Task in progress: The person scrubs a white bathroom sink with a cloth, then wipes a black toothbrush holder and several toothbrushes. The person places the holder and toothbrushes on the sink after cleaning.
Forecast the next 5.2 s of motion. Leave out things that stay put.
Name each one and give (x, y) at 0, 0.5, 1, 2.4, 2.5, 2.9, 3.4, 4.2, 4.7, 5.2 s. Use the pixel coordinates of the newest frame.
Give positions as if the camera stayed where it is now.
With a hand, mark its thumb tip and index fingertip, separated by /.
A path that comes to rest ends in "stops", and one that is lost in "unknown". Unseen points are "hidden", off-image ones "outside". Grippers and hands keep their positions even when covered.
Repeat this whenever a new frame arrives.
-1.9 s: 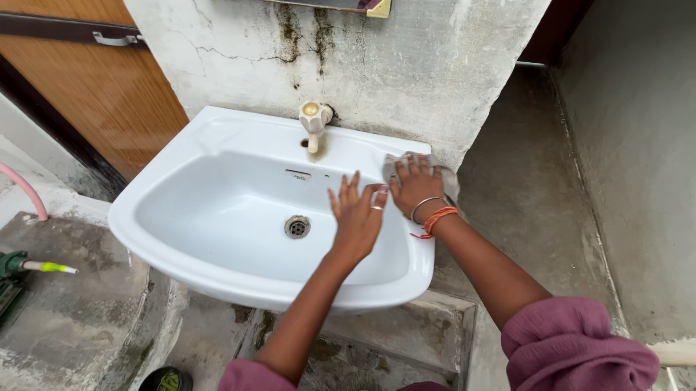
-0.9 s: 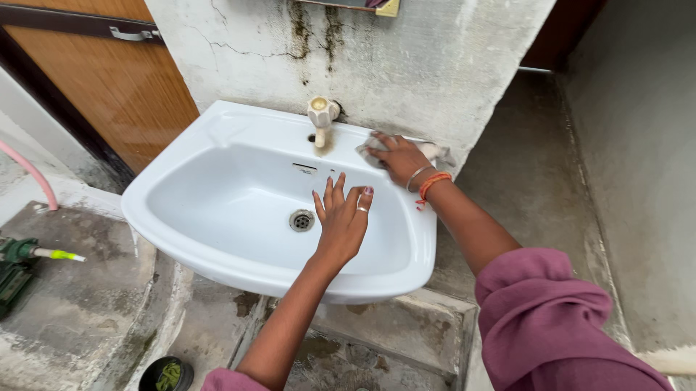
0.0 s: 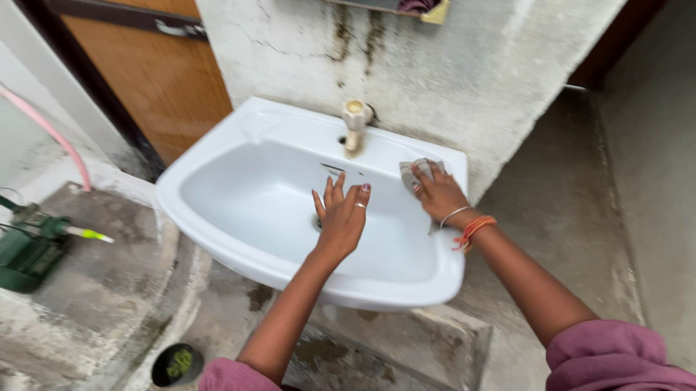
grey cloth: (420, 177) (331, 152) (247, 126) (177, 197) (182, 225) (322, 283) (283, 217) (257, 210) (212, 165) (168, 193)
left hand: (366, 192)/(366, 191) (279, 155)/(292, 160) (212, 131)/(230, 136) (127, 133)/(165, 134) (138, 150)/(176, 150) (209, 229)/(245, 228) (160, 227)/(193, 221) (149, 203)/(157, 183) (100, 182)/(135, 170) (91, 177)/(140, 164)
right hand: (416, 185)/(414, 162) (312, 163)/(323, 136) (232, 132)/(236, 116) (177, 203)/(178, 199) (193, 215)/(189, 223) (330, 304)/(332, 301) (276, 232)/(296, 195) (246, 212)/(267, 198) (209, 156)/(211, 138) (185, 197)/(165, 196)

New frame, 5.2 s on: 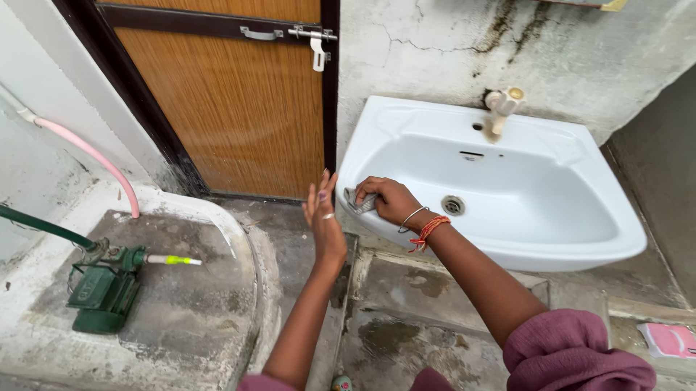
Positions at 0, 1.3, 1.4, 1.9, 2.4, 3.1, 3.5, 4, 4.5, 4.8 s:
grey cloth: (361, 200) (593, 234) (591, 233) (619, 185) (606, 147) (628, 190) (579, 247) (509, 212) (497, 234) (407, 206)
left hand: (324, 192)/(336, 174) (558, 216)/(514, 204) (559, 216)/(515, 205) (557, 216)/(511, 208) (563, 217)/(518, 211) (564, 216)/(521, 202) (552, 214)/(531, 201) (469, 200)/(454, 191) (454, 210)/(437, 196) (403, 187)/(405, 169)
right hand: (381, 201)/(360, 203) (586, 241)/(575, 236) (595, 237)/(581, 237) (617, 194)/(609, 179) (569, 155)/(582, 135) (617, 196)/(612, 184) (562, 268)/(570, 245) (507, 224)/(496, 194) (500, 236)/(493, 234) (394, 237)/(397, 198)

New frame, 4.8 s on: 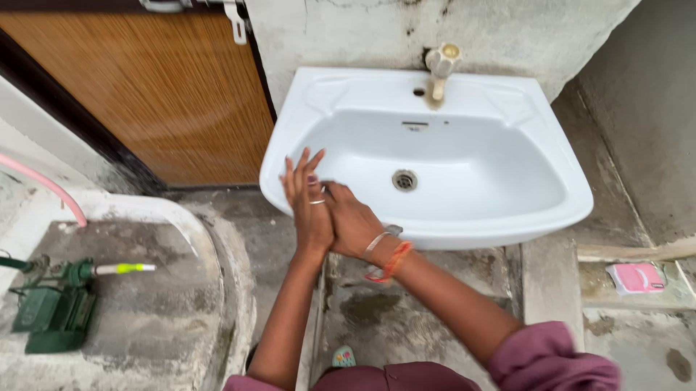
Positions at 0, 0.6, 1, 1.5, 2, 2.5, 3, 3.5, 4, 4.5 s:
grey cloth: (332, 193) (383, 220) (331, 202) (582, 204) (491, 217) (293, 183) (263, 150) (286, 112) (296, 105) (294, 72)
left hand: (313, 177)/(325, 153) (303, 170)/(320, 156) (309, 179)/(331, 149) (386, 202)/(390, 175) (415, 217)/(408, 185) (325, 211)/(308, 181) (274, 169)/(256, 158) (311, 153)/(273, 136) (321, 149)/(281, 126) (310, 147)/(288, 135)
right hand: (321, 229)/(320, 186) (363, 257)/(373, 206) (323, 236)/(327, 203) (587, 233)/(563, 202) (489, 247)/(473, 220) (309, 208)/(295, 181) (250, 142)/(245, 134) (279, 106)/(273, 87) (295, 113)/(283, 88) (294, 88)/(297, 66)

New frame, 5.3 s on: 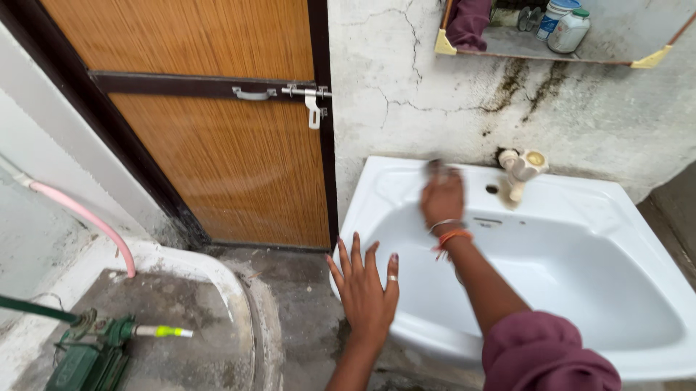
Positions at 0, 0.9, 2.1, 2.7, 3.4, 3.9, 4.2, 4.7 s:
grey cloth: (435, 172) (353, 284) (607, 330) (426, 328) (383, 194) (395, 206) (400, 206) (417, 194)
left hand: (392, 256)/(373, 245) (313, 350)/(329, 274) (467, 322)/(444, 286) (386, 280)/(360, 243) (390, 276)/(368, 241) (397, 282)/(377, 247) (386, 268)/(376, 245) (401, 260)/(388, 246)
right hand: (428, 184)/(436, 161) (338, 330)/(326, 292) (619, 326)/(608, 327) (377, 299)/(356, 273) (381, 196)/(385, 180) (399, 223)/(392, 200) (420, 225)/(411, 215) (439, 210)/(426, 202)

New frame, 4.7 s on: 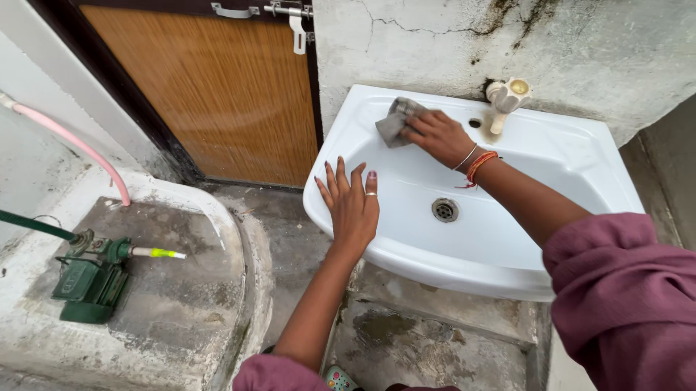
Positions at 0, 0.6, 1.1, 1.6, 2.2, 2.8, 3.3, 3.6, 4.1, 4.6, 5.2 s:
grey cloth: (399, 122) (435, 137) (430, 194) (502, 186) (550, 175) (452, 249) (450, 206) (404, 200) (405, 182) (386, 227) (387, 196)
left hand: (372, 178)/(364, 168) (381, 178)/(368, 174) (378, 179)/(368, 177) (370, 176)/(364, 173) (368, 181)/(366, 180) (368, 180)/(368, 179) (375, 181)/(372, 179) (376, 180)/(374, 177) (366, 177)/(373, 175) (361, 175)/(372, 170) (357, 175)/(369, 175)
right hand: (420, 140)/(407, 130) (430, 161)/(415, 150) (432, 202)/(420, 193) (460, 193)/(453, 187) (538, 197)/(521, 187) (448, 241)/(444, 228) (453, 224)/(459, 207) (411, 214)/(415, 197) (422, 187)/(412, 180) (366, 215)/(363, 202) (404, 213)/(390, 204)

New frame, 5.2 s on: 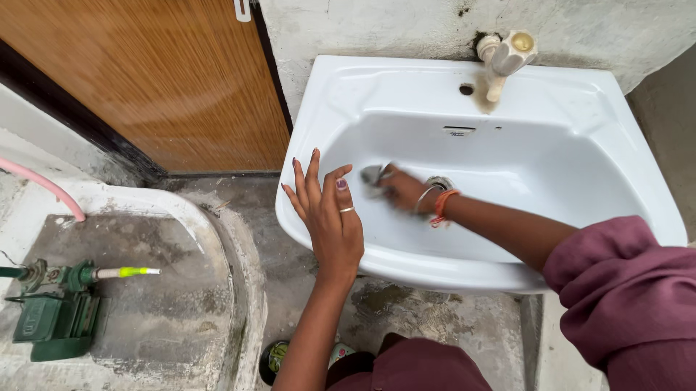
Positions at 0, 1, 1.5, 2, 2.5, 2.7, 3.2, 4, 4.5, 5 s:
grey cloth: (374, 181) (489, 224) (475, 165) (434, 170) (393, 175) (387, 233) (381, 192) (368, 155) (363, 170) (423, 243)
left hand: (341, 181)/(353, 173) (369, 174)/(357, 184) (352, 175)/(344, 177) (362, 176)/(358, 182) (358, 174)/(360, 176) (362, 176)/(362, 177) (343, 192)/(361, 183) (343, 203)/(343, 168) (345, 206)/(344, 168) (352, 197)/(350, 167)
right hand: (394, 199)/(378, 190) (501, 243)/(495, 225) (468, 183)/(460, 175) (336, 229)/(331, 197) (391, 182)/(378, 156) (347, 207)/(340, 195) (358, 180)/(360, 178) (371, 140)/(366, 147) (359, 153)/(357, 164) (417, 240)/(424, 234)

